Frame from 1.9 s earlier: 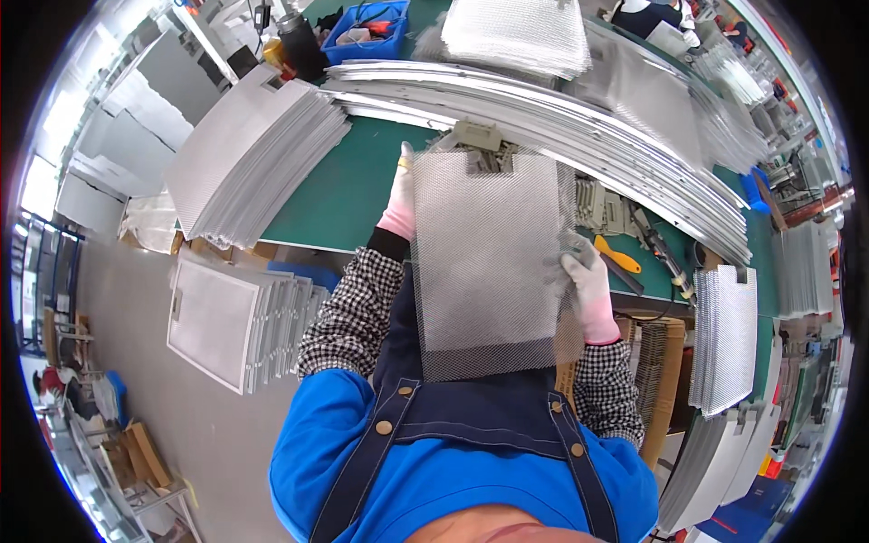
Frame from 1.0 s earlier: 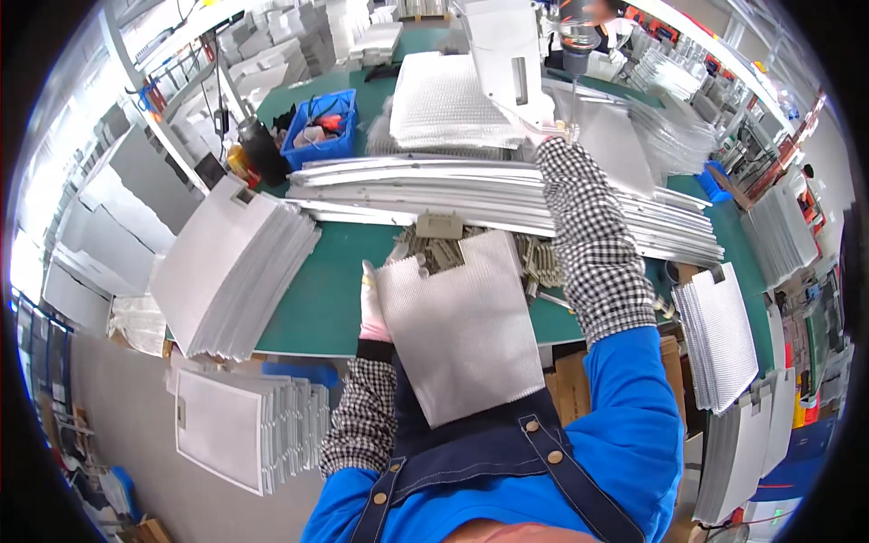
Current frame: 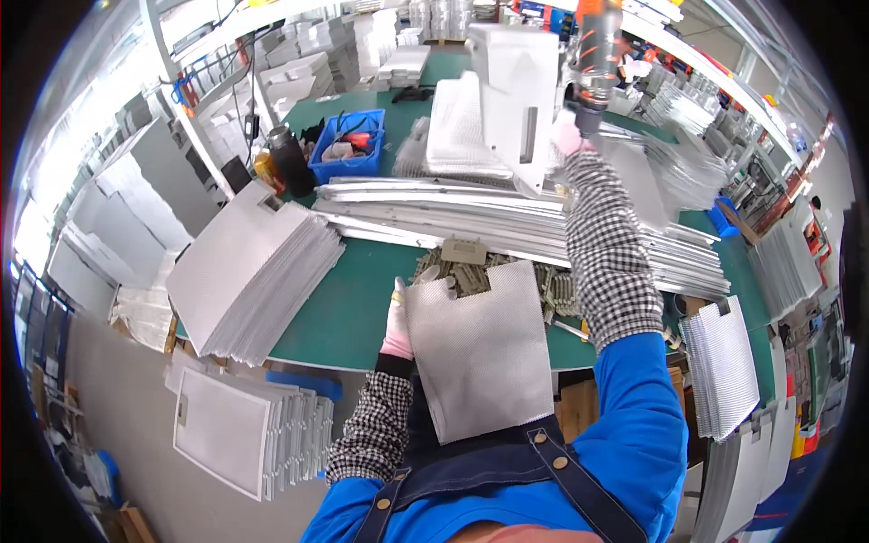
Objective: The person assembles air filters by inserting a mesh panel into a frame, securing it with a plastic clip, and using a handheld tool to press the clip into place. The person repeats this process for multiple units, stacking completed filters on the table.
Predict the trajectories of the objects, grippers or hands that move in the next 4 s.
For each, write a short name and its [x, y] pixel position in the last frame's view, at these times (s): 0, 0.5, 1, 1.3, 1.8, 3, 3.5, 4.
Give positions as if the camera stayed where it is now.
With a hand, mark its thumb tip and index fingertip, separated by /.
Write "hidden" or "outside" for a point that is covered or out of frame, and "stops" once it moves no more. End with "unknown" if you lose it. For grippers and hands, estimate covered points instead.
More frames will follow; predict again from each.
thin shiny mesh sheet: [472, 128] [472, 128] [491, 133] [495, 136] [489, 159] hidden hidden hidden
fine gray mesh sheet: [635, 183] [635, 183] [635, 183] [635, 183] [635, 183] [635, 183] [635, 183] [579, 297]
orange power screwdriver with gray feeder: [557, 81] [538, 59] [531, 75] [556, 83] [530, 83] [530, 83] [530, 83] hidden
right hand: [550, 119]/[555, 114] [548, 122]/[561, 103] [561, 113]/[571, 105] [572, 112]/[573, 97] [554, 141]/[553, 126] [589, 306]/[590, 294] [674, 205]/[700, 201] [619, 323]/[620, 302]

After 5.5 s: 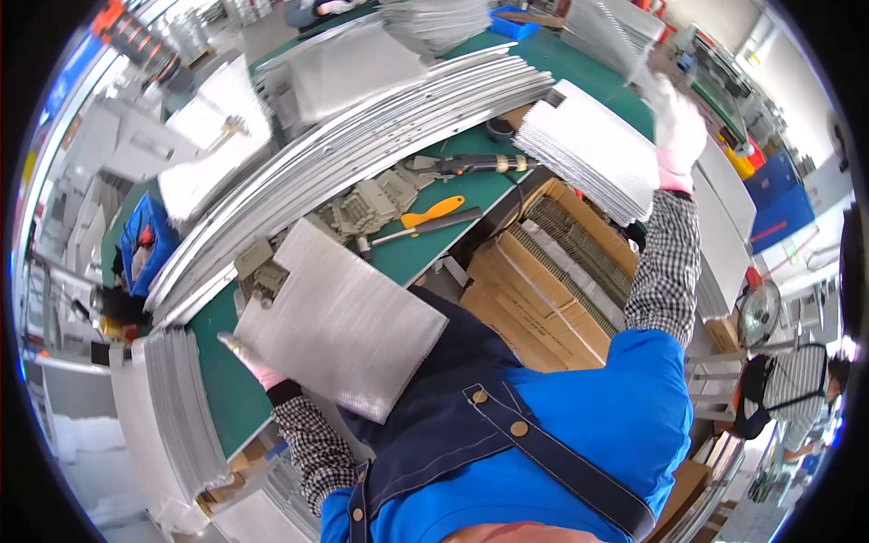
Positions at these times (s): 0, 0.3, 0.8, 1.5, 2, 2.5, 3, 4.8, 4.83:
notched silver mesh filter panel: [339, 319] [345, 319] [343, 329] [280, 343] [359, 355] [357, 343] [355, 351] [366, 340] [367, 340]
coarse mesh sheet: [614, 38] [413, 250] [355, 328] hidden hidden hidden hidden hidden hidden
beige plastic clip: hidden hidden hidden hidden hidden hidden [301, 263] [331, 286] [334, 285]
left hand: [220, 333]/[245, 299] [227, 329]/[257, 294] [220, 336]/[251, 288] [150, 378]/[155, 336] [273, 390]/[291, 310] [262, 363]/[284, 300] [261, 354]/[286, 295] [326, 313]/[311, 284] [328, 314]/[314, 285]
right hand: [657, 101]/[657, 87] [480, 188]/[475, 168] [390, 265]/[373, 252] [371, 317]/[355, 294] [455, 304]/[448, 300] [436, 188]/[427, 178] [311, 251]/[312, 246] [346, 271]/[337, 257] [347, 269]/[338, 256]

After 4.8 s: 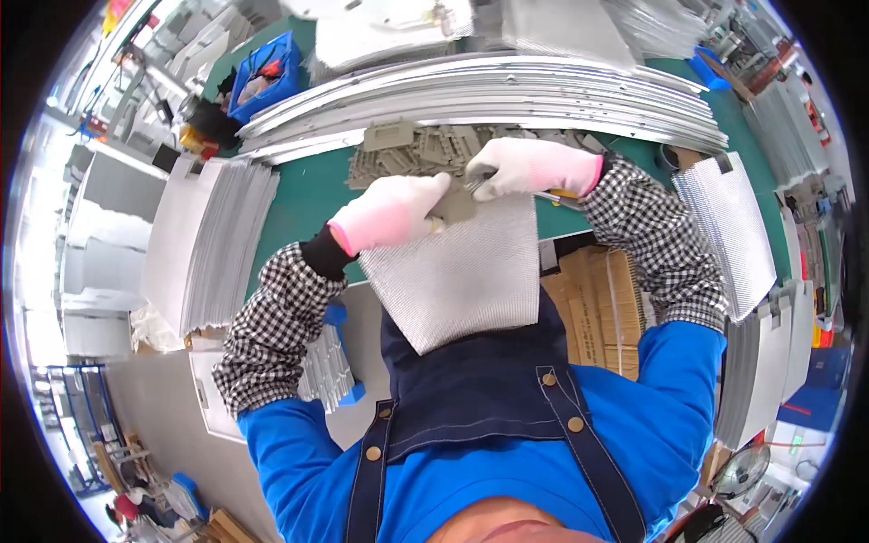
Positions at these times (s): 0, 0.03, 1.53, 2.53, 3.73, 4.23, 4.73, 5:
notched silver mesh filter panel: [459, 271] [460, 272] [458, 266] [449, 282] [451, 277] [453, 279] [443, 272] [458, 251]
beige plastic clip: [455, 204] [457, 204] [452, 200] [459, 233] [453, 231] [434, 243] [420, 237] [441, 184]
aluminum frame strip: hidden hidden [551, 72] [400, 224] [444, 212] [430, 223] [421, 213] [434, 161]
left hand: [436, 226]/[435, 191] [436, 228]/[437, 193] [372, 207]/[390, 198] [396, 236]/[389, 218] [379, 258]/[365, 221] [384, 251]/[365, 243] [378, 241]/[362, 235] [339, 211]/[337, 204]
right hand: [479, 198]/[472, 180] [481, 197]/[474, 179] [596, 82]/[597, 70] [432, 229]/[420, 213] [532, 199]/[536, 187] [530, 223]/[517, 206] [519, 297]/[514, 273] [534, 247]/[528, 231]

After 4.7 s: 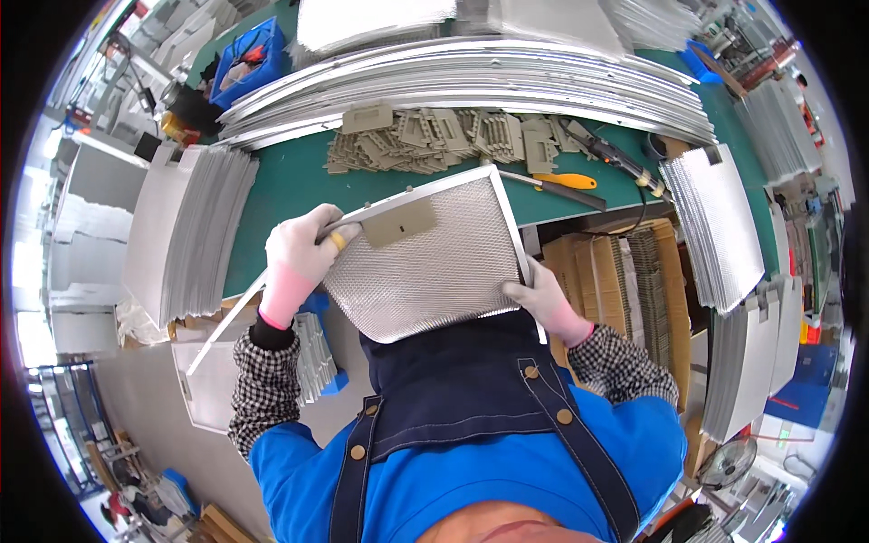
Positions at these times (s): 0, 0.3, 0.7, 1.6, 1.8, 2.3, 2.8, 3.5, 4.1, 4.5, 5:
notched silver mesh filter panel: [424, 261] [438, 239] [431, 174] [476, 156] [472, 128] [422, 204] [400, 304] [384, 326] [394, 313] [397, 314] [414, 302]
beige plastic clip: [399, 224] [421, 170] [478, 58] [519, 42] [538, 6] [329, 175] [316, 341] [295, 369] [302, 359] [306, 353] [318, 372]
aluminum frame strip: [401, 200] [414, 145] [474, 34] [516, 20] outside [302, 162] [301, 348] [283, 374] [303, 376] [297, 362] [274, 271]
left hand: [356, 229]/[339, 222] [314, 198]/[313, 191] [347, 147]/[340, 140] [370, 265]/[366, 238] [353, 258]/[335, 222] [457, 362]/[464, 315] [332, 247]/[321, 238] [340, 275]/[344, 255] [416, 230]/[410, 212] [419, 244]/[416, 233] [489, 232]/[483, 219]
right hand: [502, 286]/[497, 260] [518, 235]/[511, 218] [543, 189]/[530, 171] [585, 179]/[566, 165] [601, 172]/[580, 150] [506, 143]/[496, 121] [460, 218]/[450, 209] [390, 251]/[402, 243] [436, 226]/[433, 214] [439, 228]/[451, 230] [505, 218]/[518, 236]

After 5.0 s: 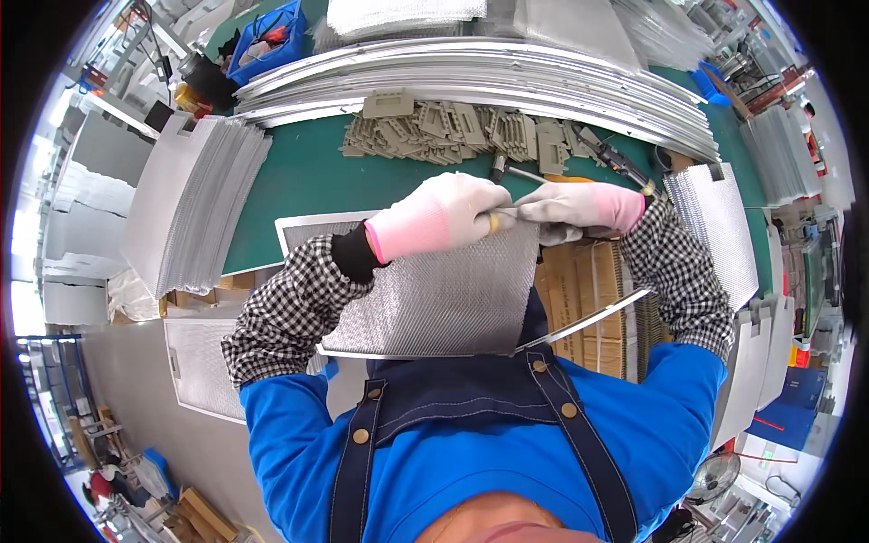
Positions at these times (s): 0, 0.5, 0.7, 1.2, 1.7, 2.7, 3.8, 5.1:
notched silver mesh filter panel: [424, 288] [386, 308] [370, 280] [422, 149] [440, 152] [386, 257] [450, 251] [497, 264]
beige plastic clip: [318, 353] [324, 369] [340, 343] [406, 243] [432, 257] [437, 323] [462, 323] [481, 318]
aluminum frame strip: [285, 244] [321, 383] [335, 376] [404, 258] [427, 269] [446, 332] [462, 333] [479, 325]
left hand: [503, 224]/[497, 211] [395, 223]/[382, 207] [326, 201]/[309, 192] [287, 127]/[300, 108] [315, 132]/[325, 114] [361, 117]/[344, 101] [434, 179]/[429, 158] [440, 236]/[440, 214]
right hand: [519, 212]/[529, 232] [550, 258]/[548, 262] [499, 243]/[493, 232] [590, 109]/[583, 77] [593, 108]/[580, 71] [388, 123]/[392, 134] [516, 160]/[510, 151] [500, 225]/[455, 210]

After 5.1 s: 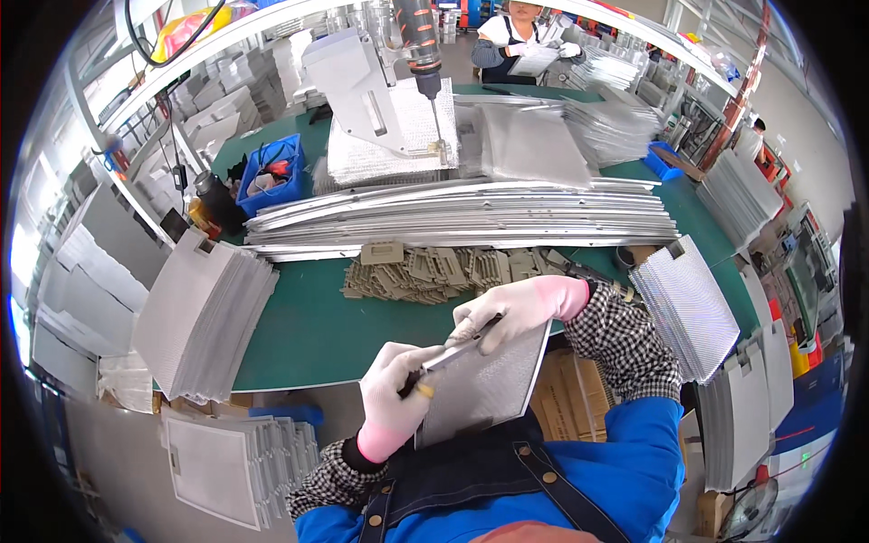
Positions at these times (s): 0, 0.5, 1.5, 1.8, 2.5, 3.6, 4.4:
notched silver mesh filter panel: [482, 384] [450, 376] [457, 388] [386, 350] [317, 297] [307, 294] [306, 306]
beige plastic clip: [474, 429] [469, 427] [462, 434] [399, 406] [254, 313] stops
aluminum frame strip: [472, 434] [469, 434] [463, 439] [280, 388] [240, 314] stops
small hammer with black handle: hidden hidden hidden hidden [496, 298] [471, 216] [530, 311]
left hand: [433, 367]/[431, 349] [375, 330]/[366, 315] [387, 335]/[400, 331] [395, 257]/[390, 249] [425, 262]/[391, 236] [417, 255]/[392, 247] [417, 284]/[396, 280]
right hand: [481, 352]/[443, 344] [414, 324]/[395, 308] [430, 353]/[418, 321] [447, 291]/[437, 277] [498, 264]/[487, 273] [458, 228]/[443, 213] [504, 298]/[495, 287]

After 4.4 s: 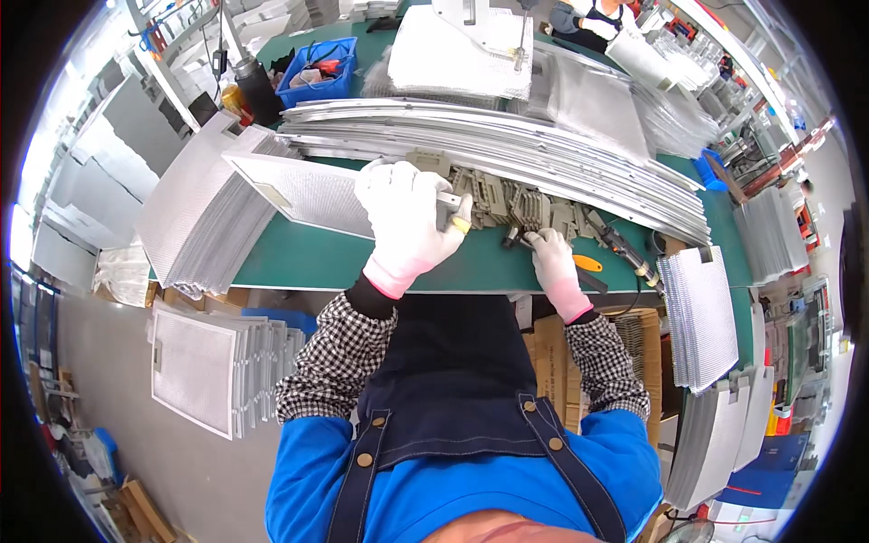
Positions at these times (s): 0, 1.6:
notched silver mesh filter panel: [339, 197] [354, 184]
beige plastic clip: [273, 194] [289, 182]
aluminum frame strip: [258, 190] [276, 177]
small hammer with black handle: [559, 263] [536, 255]
orange power screwdriver with gray feeder: [489, 11] [552, 85]
left hand: [465, 200]/[446, 189] [496, 203]/[486, 191]
right hand: [534, 244]/[529, 230] [483, 34]/[461, 4]

